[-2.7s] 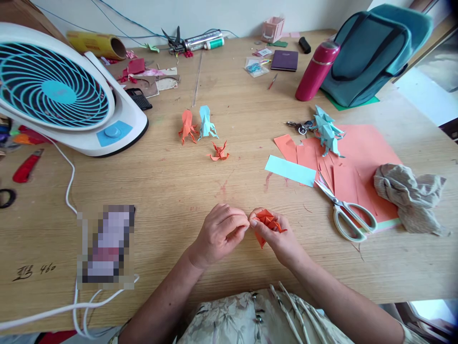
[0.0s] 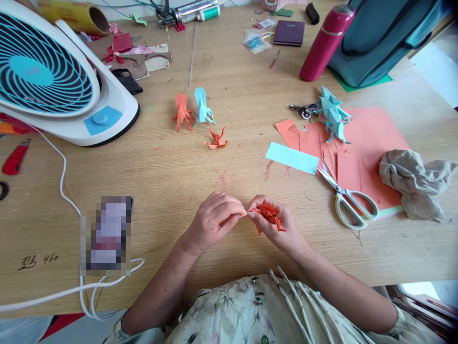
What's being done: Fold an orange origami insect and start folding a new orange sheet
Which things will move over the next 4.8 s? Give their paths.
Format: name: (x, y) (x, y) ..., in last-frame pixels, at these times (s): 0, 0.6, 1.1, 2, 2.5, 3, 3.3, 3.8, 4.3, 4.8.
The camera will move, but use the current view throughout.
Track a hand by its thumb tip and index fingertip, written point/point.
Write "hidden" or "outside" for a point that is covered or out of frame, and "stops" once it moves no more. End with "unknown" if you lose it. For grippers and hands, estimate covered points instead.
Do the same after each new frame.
left hand: (242, 213)/(246, 216) (243, 215)/(247, 219) (240, 217)/(246, 220) (241, 220)/(244, 225) (246, 223)/(247, 226) (245, 226)/(248, 229) (246, 226)/(248, 229) (243, 218)/(245, 221) (241, 217)/(246, 223) (245, 213)/(247, 218)
right hand: (245, 217)/(251, 217) (245, 220)/(251, 219) (245, 221)/(250, 220) (243, 226)/(247, 223) (242, 224)/(248, 223) (245, 224)/(250, 225) (245, 225)/(248, 226) (246, 220)/(250, 221) (244, 224)/(250, 222) (250, 215)/(253, 218)

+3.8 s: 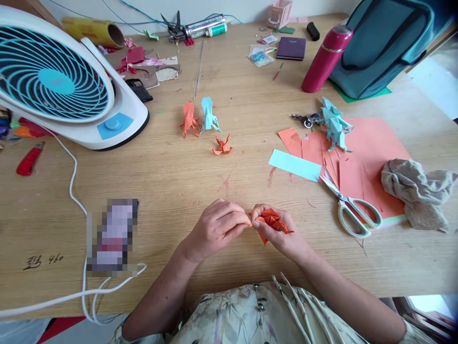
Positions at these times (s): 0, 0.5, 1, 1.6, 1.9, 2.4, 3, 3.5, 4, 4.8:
orange origami insect: (272, 222) (271, 224) (274, 223) (272, 224) (271, 226) (272, 229) (270, 228) (270, 228) (271, 234) (266, 231)
right hand: (250, 225)/(253, 226) (248, 228)/(254, 227) (254, 220)/(257, 223) (253, 222)/(254, 223) (257, 220)/(255, 224) (260, 221)/(256, 222) (257, 221)/(254, 220) stops

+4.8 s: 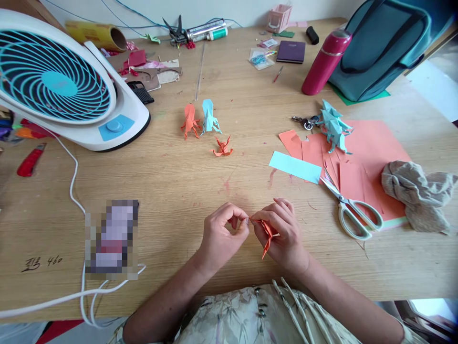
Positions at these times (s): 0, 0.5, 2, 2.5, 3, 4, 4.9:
orange origami insect: (267, 233) (267, 231) (273, 225) (272, 225) (271, 222) (270, 218) (262, 214)
left hand: (243, 219)/(246, 226) (244, 219)/(247, 225) (252, 219)/(250, 221) (251, 218)/(248, 223) (246, 219)/(248, 223) (248, 219)/(251, 223) (241, 215)/(242, 219)

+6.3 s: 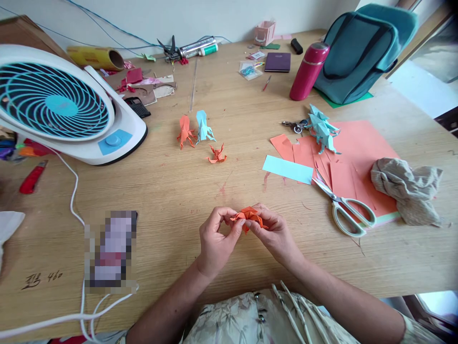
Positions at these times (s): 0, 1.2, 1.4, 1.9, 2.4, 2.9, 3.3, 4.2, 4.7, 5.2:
orange origami insect: (248, 217) (244, 217) (246, 215) (249, 216) (251, 211) (250, 213) (249, 216) (253, 217) (260, 217) (258, 220)
left hand: (239, 220)/(236, 218) (243, 216)/(239, 221) (242, 217)/(240, 222) (242, 221)/(243, 223) (242, 223)/(241, 217) (238, 222)/(241, 223) (233, 222)/(235, 233) (234, 217)/(236, 219) (238, 223)/(242, 228) (235, 224)/(239, 232)
right hand: (245, 222)/(243, 226) (247, 219)/(247, 220) (248, 219)/(250, 218) (245, 222)/(251, 223) (248, 215)/(255, 219) (247, 215)/(255, 219) (248, 218)/(254, 223) (246, 220)/(246, 227) (244, 220)/(249, 225) (247, 223)/(251, 230)

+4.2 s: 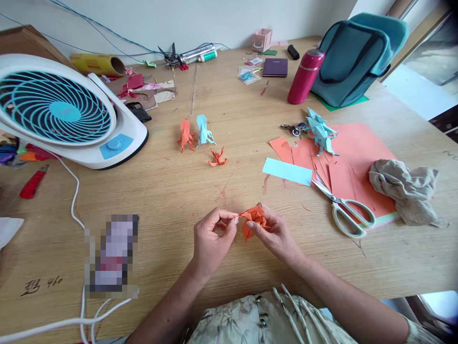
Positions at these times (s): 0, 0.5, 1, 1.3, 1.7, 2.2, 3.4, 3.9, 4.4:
orange origami insect: (254, 219) (261, 219) (259, 222) (257, 225) (262, 219) (263, 218) (245, 215) (243, 217) (232, 212)
left hand: (236, 220)/(237, 221) (239, 225)/(243, 230) (236, 226)/(240, 234) (235, 229)/(240, 235) (240, 223)/(244, 226) (242, 221)/(241, 228) (244, 218)/(242, 218) (246, 220)/(242, 226) (237, 213)/(231, 223)
right hand: (247, 222)/(248, 229) (245, 222)/(250, 227) (248, 225)/(252, 232) (249, 228)/(252, 234) (245, 222)/(254, 231) (248, 218)/(251, 222) (248, 220)/(251, 223) (247, 220)/(250, 225) (240, 228)/(242, 232)

